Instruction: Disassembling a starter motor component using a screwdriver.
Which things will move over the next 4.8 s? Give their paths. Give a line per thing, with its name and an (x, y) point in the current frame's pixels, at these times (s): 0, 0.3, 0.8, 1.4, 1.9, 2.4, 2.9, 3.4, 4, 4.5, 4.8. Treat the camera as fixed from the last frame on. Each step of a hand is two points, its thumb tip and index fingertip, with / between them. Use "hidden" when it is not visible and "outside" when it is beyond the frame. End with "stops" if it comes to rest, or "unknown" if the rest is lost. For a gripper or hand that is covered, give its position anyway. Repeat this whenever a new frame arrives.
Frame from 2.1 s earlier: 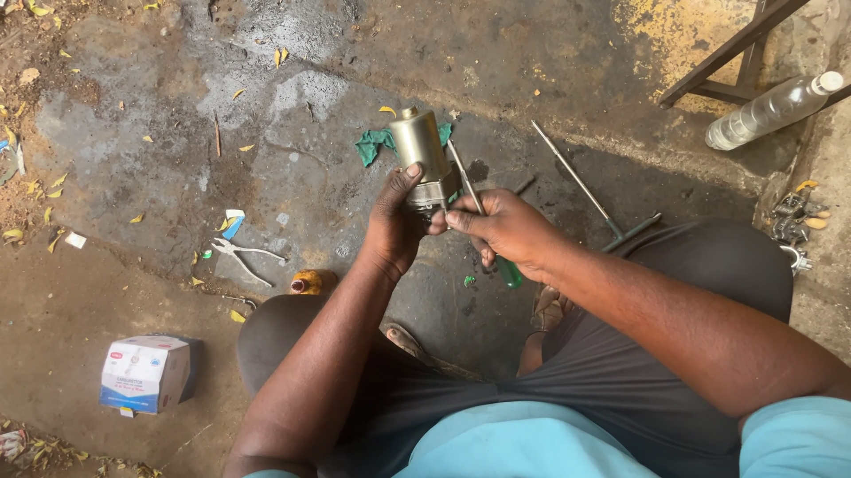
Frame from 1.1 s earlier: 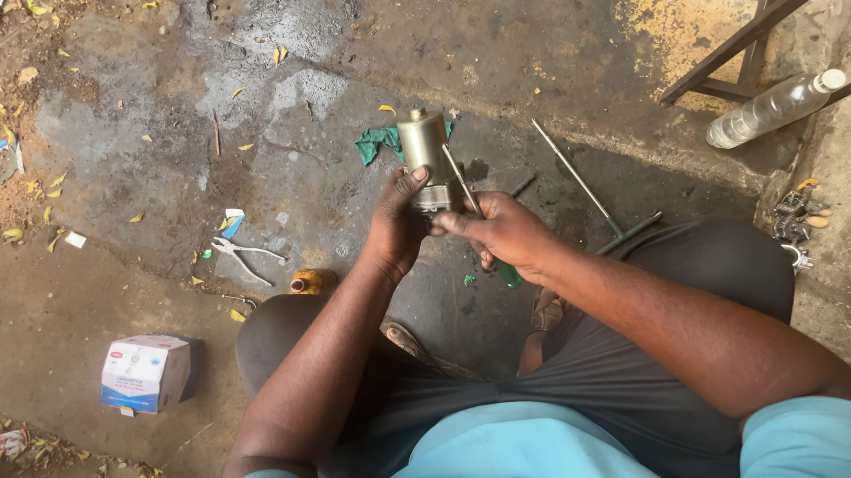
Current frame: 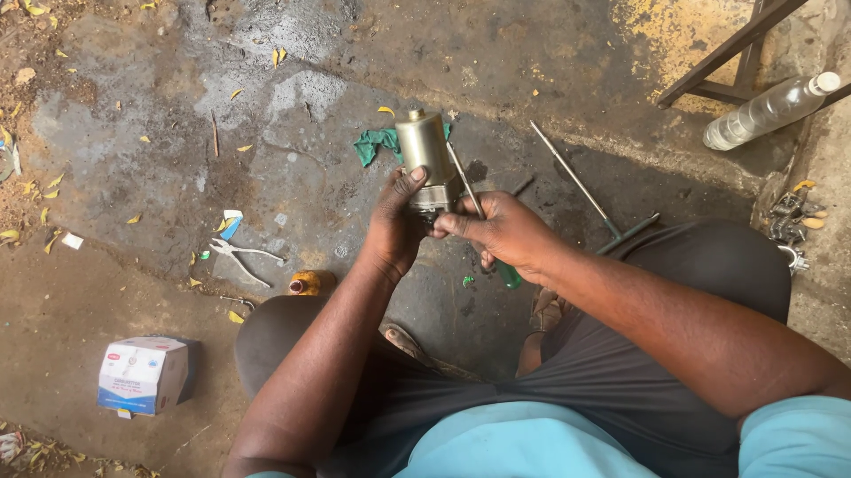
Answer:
metal starter motor: (425, 163) (424, 160) (430, 160) (443, 175) (448, 174) (445, 174) (447, 169) (456, 163) (458, 155) (452, 153) (447, 156)
green-handled screwdriver: (483, 216) (481, 228) (537, 164) (504, 204) (508, 189) (500, 183) (495, 184) (498, 172) (506, 176) (513, 171) (506, 176)
left hand: (416, 172)/(427, 167) (414, 171)/(419, 161) (419, 172)/(388, 139) (440, 188)/(410, 143) (443, 185)/(415, 139) (446, 186)/(402, 145) (445, 176)/(389, 145) (454, 174)/(392, 141) (455, 172)/(391, 138) (448, 165)/(389, 136) (445, 165)/(393, 135)
right hand: (444, 224)/(444, 230) (443, 241)/(449, 245) (496, 198)/(496, 188) (465, 213)/(464, 198) (478, 208)/(480, 201) (463, 206)/(474, 200) (464, 196)/(472, 198) (469, 187)/(491, 198) (475, 177)/(492, 182) (472, 176)/(482, 174) (464, 182)/(475, 180)

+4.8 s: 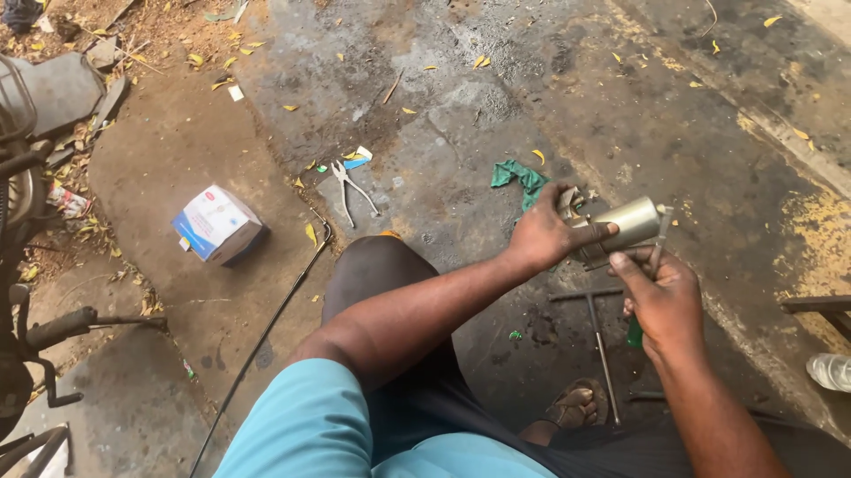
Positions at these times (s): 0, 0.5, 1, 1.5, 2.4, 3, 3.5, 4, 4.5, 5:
metal starter motor: (610, 228) (576, 214) (570, 165) (577, 192) (592, 238) (591, 233) (590, 234) (591, 233) (585, 233) (580, 232)
green-handled screwdriver: (650, 276) (674, 278) (806, 264) (719, 296) (683, 283) (687, 280) (685, 285) (688, 280) (675, 285) (647, 304)
left hand: (611, 235)/(569, 184) (564, 206)/(547, 191) (544, 155)/(579, 169) (558, 167)/(563, 161) (592, 208)/(592, 199) (589, 204)/(577, 194) (592, 209)/(575, 188) (590, 209)/(573, 187) (587, 212)/(570, 183) (585, 220)/(572, 171)
right hand: (612, 258)/(618, 262) (667, 281)/(672, 252) (763, 283)/(781, 248) (752, 305)/(777, 276) (739, 303)/(797, 283) (757, 281)/(782, 263) (754, 279)/(787, 265) (738, 300)/(773, 268) (720, 308)/(754, 298) (670, 324)/(680, 322)

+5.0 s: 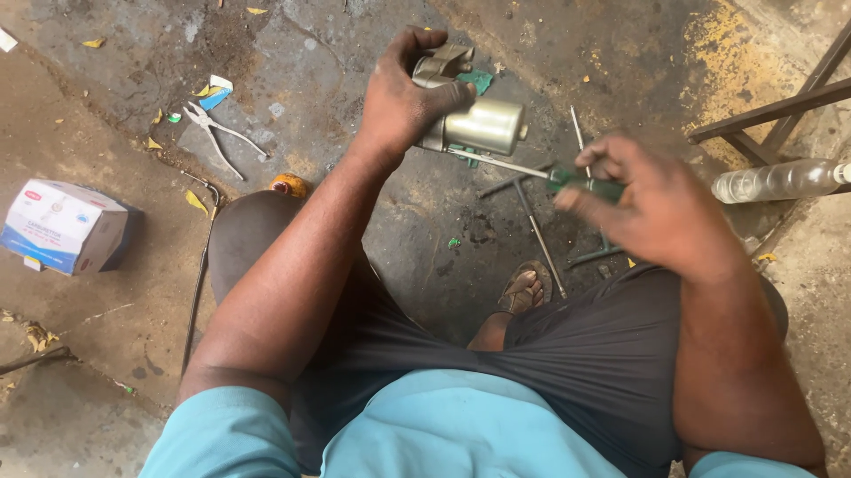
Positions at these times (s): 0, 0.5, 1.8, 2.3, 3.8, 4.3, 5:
metal starter motor: (465, 114) (442, 104) (443, 115) (451, 116) (449, 131) (448, 136) (445, 138)
green-handled screwdriver: (551, 177) (506, 186) (491, 189) (500, 190) (531, 172) (530, 169) (515, 177)
left hand: (466, 98)/(438, 36) (448, 84)/(419, 17) (450, 92)/(439, 47) (458, 90)/(440, 51) (453, 78)/(448, 66) (453, 83)/(451, 71) (445, 94)/(443, 78)
right hand: (576, 191)/(586, 185) (501, 203)/(511, 193) (488, 215)/(481, 178) (491, 218)/(489, 190) (529, 191)/(522, 150) (524, 193)/(515, 145) (508, 193)/(503, 156)

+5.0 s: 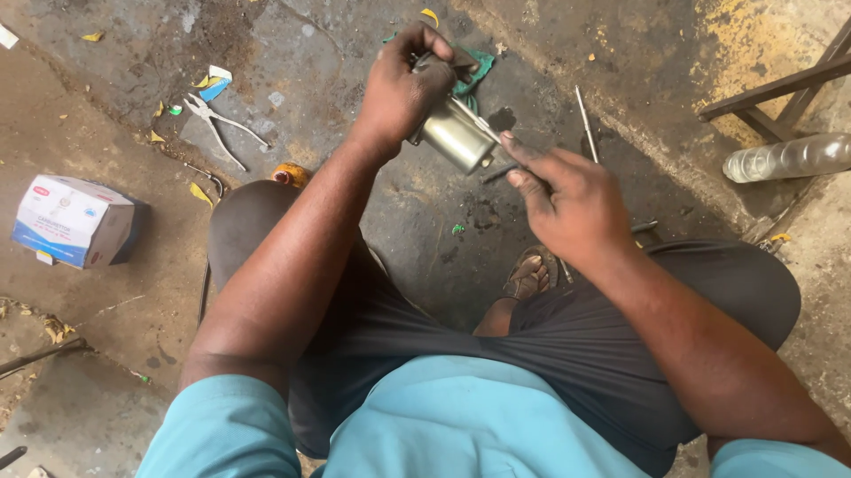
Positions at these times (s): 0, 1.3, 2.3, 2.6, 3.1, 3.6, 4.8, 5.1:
metal starter motor: (447, 122) (489, 111) (459, 87) (459, 88) (455, 91) (455, 92) (445, 73) (446, 75)
green-handled screwdriver: (519, 159) (546, 134) (544, 135) (545, 137) (549, 138) (536, 147) (503, 165) (505, 164)
left hand: (444, 76)/(442, 59) (452, 57)/(452, 51) (422, 54)/(429, 21) (421, 53)/(433, 23) (420, 53)/(436, 23) (428, 57)/(432, 32) (395, 34)/(416, 15) (396, 34)/(418, 23)
right hand: (512, 176)/(506, 138) (498, 158)/(537, 132) (538, 154)/(538, 119) (540, 156)/(539, 120) (544, 158)/(544, 130) (528, 163)/(528, 130) (496, 181)/(490, 145) (497, 181)/(493, 146)

